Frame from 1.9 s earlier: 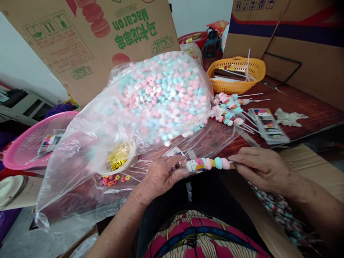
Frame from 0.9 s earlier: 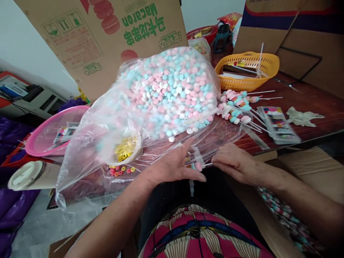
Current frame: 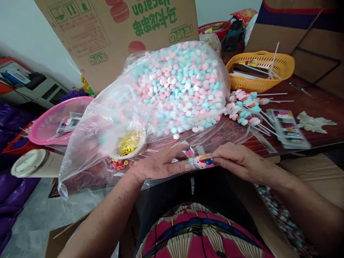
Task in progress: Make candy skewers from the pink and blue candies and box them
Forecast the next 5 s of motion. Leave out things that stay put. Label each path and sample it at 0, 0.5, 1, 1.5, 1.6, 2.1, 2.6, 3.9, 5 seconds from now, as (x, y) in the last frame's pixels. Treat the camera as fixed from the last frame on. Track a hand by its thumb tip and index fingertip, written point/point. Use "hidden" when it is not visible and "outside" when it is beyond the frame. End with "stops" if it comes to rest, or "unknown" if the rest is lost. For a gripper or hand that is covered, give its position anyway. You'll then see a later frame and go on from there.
pastel candy skewer: (185, 165) (188, 181) (193, 171) (187, 182) (182, 181) hidden hidden (161, 180) (173, 191)
clear printed candy wrapper: (188, 164) (188, 181) (193, 173) (186, 185) (181, 184) (186, 186) (139, 203) (161, 182) (172, 194)
gold twist tie: hidden hidden hidden hidden hidden hidden hidden (161, 160) (176, 167)
left hand: (195, 172)/(200, 153) (206, 172)/(205, 181) (198, 158)/(197, 168) (205, 169)/(200, 173) (200, 174)/(194, 181) (188, 199)/(185, 202) (165, 204)/(162, 204) (165, 163)/(168, 164) (178, 172)/(180, 168)
right hand: (212, 161)/(213, 168) (209, 164)/(214, 170) (209, 148)/(209, 152) (194, 164)/(197, 171) (196, 156)/(199, 163) (191, 186)/(190, 194) unknown

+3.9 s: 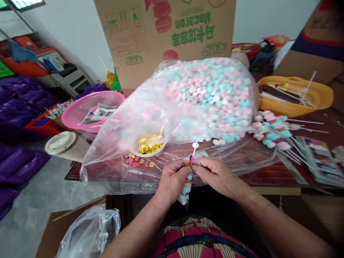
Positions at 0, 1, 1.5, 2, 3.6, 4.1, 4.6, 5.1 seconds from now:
pastel candy skewer: (187, 185) (200, 199) (208, 158) (201, 168) hidden hidden hidden hidden
clear printed candy wrapper: (186, 187) (199, 202) (208, 155) (201, 168) hidden hidden hidden hidden
gold twist tie: (188, 164) (204, 174) (210, 175) (223, 174) hidden hidden hidden hidden
clear printed candy wrapper: hidden hidden hidden hidden (191, 163) (191, 163) (191, 165) (200, 161)
crumpled white glove: (339, 153) (339, 153) (339, 153) (339, 153) outside outside outside outside
left hand: (191, 168)/(193, 170) (209, 180)/(206, 177) (183, 140)/(208, 147) (217, 171)/(211, 164) unknown
right hand: (193, 166)/(203, 178) (203, 180)/(212, 190) (228, 168)/(221, 173) (221, 168)/(232, 180) (340, 154)/outside (314, 150)/(331, 147) (207, 164)/(206, 162) (213, 157)/(209, 146)

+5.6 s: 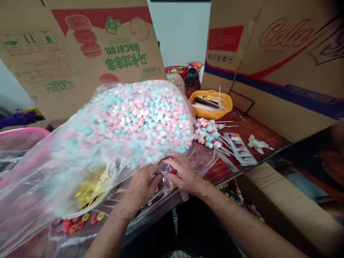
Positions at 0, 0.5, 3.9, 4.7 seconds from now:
pastel candy skewer: hidden hidden (186, 202) (173, 205)
clear printed candy wrapper: (161, 183) (165, 173) (157, 202) (156, 203)
left hand: (161, 172)/(161, 176) (167, 165)/(168, 165) (196, 221)/(187, 205) (181, 205)/(178, 200)
right hand: (165, 172)/(163, 167) (177, 155)/(182, 163) (210, 197)/(211, 203) (201, 207)/(199, 217)

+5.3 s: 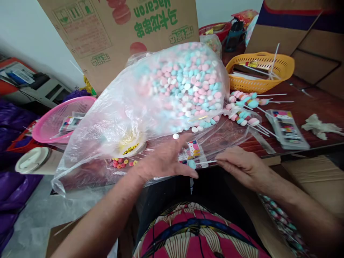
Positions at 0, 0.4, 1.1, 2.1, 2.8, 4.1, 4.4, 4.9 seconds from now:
pastel candy skewer: (177, 166) (180, 163) (175, 169) (168, 192) (156, 181) (111, 193) (125, 185) (161, 184)
clear printed candy wrapper: (169, 167) (172, 164) (177, 169) (168, 194) (156, 181) (111, 195) (125, 187) (161, 187)
gold twist tie: hidden hidden hidden hidden hidden hidden (122, 167) (163, 164)
left hand: (199, 181)/(199, 143) (173, 162)/(174, 160) (194, 178)/(195, 160) (184, 180)/(182, 186) (157, 191)/(156, 192) (110, 176)/(120, 178) (130, 166)/(135, 168) (166, 166)/(170, 171)
right hand: (218, 164)/(214, 167) (224, 160)/(234, 173) (207, 166)/(209, 173) (177, 170)/(181, 178) (160, 182)/(162, 185) (128, 138)/(129, 144) (131, 164)/(120, 166) (167, 165)/(158, 145)

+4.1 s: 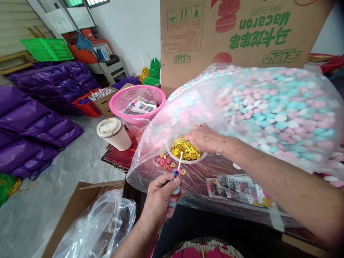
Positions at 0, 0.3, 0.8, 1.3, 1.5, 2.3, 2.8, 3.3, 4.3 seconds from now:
pastel candy skewer: (174, 195) (199, 200) (239, 223) (254, 226) (265, 244) (261, 240) (278, 196) (321, 185) hidden
clear printed candy wrapper: (174, 197) (198, 202) (238, 225) (253, 228) (264, 247) (261, 243) (278, 193) (323, 181) hidden
gold twist tie: hidden (205, 178) (244, 197) (259, 204) (270, 225) (267, 210) (285, 212) (311, 214) hidden
left hand: (180, 178)/(180, 181) (204, 178)/(205, 181) (248, 202)/(250, 210) (270, 206)/(259, 210) (288, 229)/(271, 228) (282, 205)/(265, 207) (281, 162)/(300, 174) (306, 204)/(310, 222) (257, 178)/(252, 176)
right hand: (195, 142)/(191, 147) (220, 182)/(199, 174) (255, 203)/(241, 170) (263, 206)/(264, 176) (277, 230)/(259, 223) (275, 215)/(261, 217) (329, 227)/(312, 235) outside/(326, 248) outside

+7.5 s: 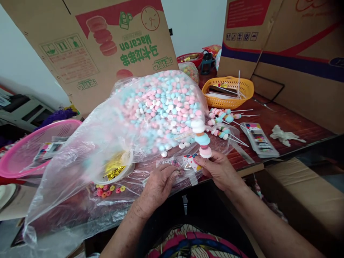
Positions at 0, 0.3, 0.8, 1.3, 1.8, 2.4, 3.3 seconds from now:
pastel candy skewer: (202, 139) (201, 141) (205, 164) (199, 174) (179, 186) (175, 186) (173, 198)
clear printed candy wrapper: (183, 166) (178, 168) (167, 172) (177, 177) (167, 183) (174, 186) (175, 196)
left hand: (178, 174)/(181, 174) (175, 172)/(176, 175) (161, 174)/(165, 176) (190, 192)/(181, 169) (200, 196)/(193, 185) (186, 192)/(180, 183) (182, 186)/(187, 193)
right hand: (195, 159)/(197, 163) (198, 158)/(201, 165) (227, 168)/(214, 166) unknown

